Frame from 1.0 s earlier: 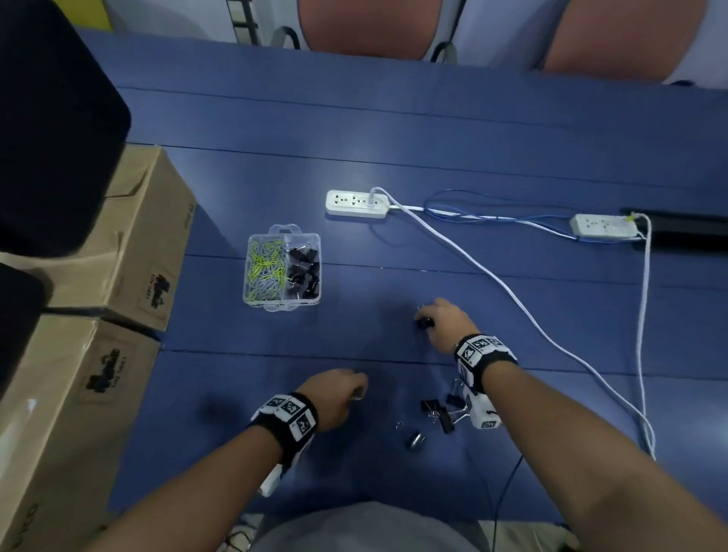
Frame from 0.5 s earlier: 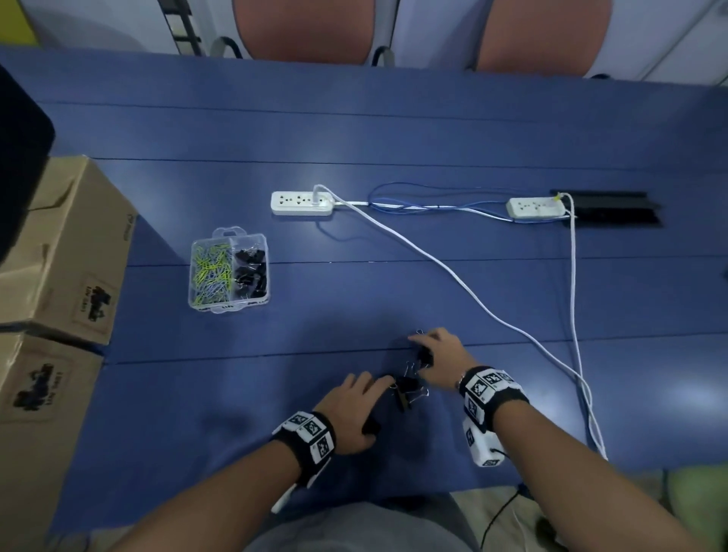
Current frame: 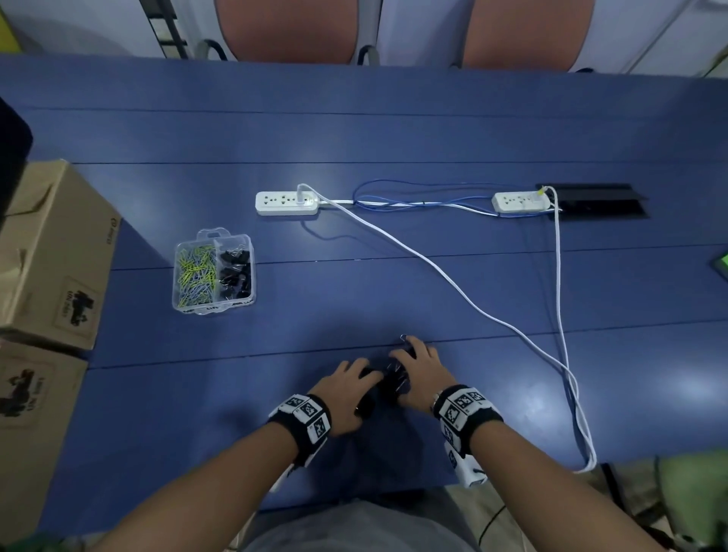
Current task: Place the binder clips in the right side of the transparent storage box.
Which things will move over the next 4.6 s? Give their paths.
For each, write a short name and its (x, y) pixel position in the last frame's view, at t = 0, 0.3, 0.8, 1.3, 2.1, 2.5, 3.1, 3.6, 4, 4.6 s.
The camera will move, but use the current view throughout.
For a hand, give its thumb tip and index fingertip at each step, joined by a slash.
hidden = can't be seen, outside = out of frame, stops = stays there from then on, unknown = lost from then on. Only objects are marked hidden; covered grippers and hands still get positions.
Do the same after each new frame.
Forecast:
bunch of black binder clips: (386, 385) (382, 377) (371, 371) (369, 366) hidden hidden (320, 372) (235, 295) (228, 254) hidden
black binder clip: hidden hidden hidden hidden (369, 364) (369, 364) (365, 366) (359, 374) (296, 308) (225, 240)
left hand: (358, 416)/(379, 374) (366, 415)/(376, 365) (361, 396)/(365, 360) (331, 392)/(349, 369) (342, 388)/(337, 375) (341, 392)/(335, 379) (329, 372)/(319, 369) (255, 291)/(245, 298) (234, 253)/(227, 255) (211, 277)/(212, 270)
right hand: (398, 398)/(391, 354) (382, 398)/(386, 354) (383, 383)/(379, 351) (388, 377)/(384, 364) (398, 377)/(390, 361) (411, 374)/(403, 357) (370, 366)/(370, 359) (363, 375)/(366, 372) (301, 312)/(307, 311) (220, 241)/(230, 241)

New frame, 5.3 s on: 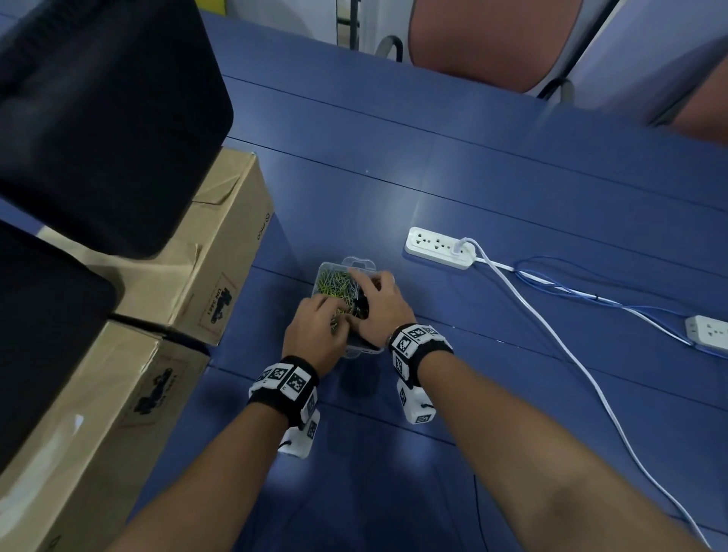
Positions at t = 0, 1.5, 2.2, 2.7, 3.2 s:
transparent storage box: (347, 305) (347, 305) (347, 305) (351, 308) (408, 298)
left hand: (341, 320)/(344, 311) (328, 322)/(327, 299) (328, 323)/(327, 301) (320, 319)/(308, 301) (381, 308)/(376, 293)
right hand: (344, 317)/(351, 272) (365, 326)/(361, 309) (356, 331)/(365, 318) (372, 322)/(388, 293) (433, 328)/(437, 307)

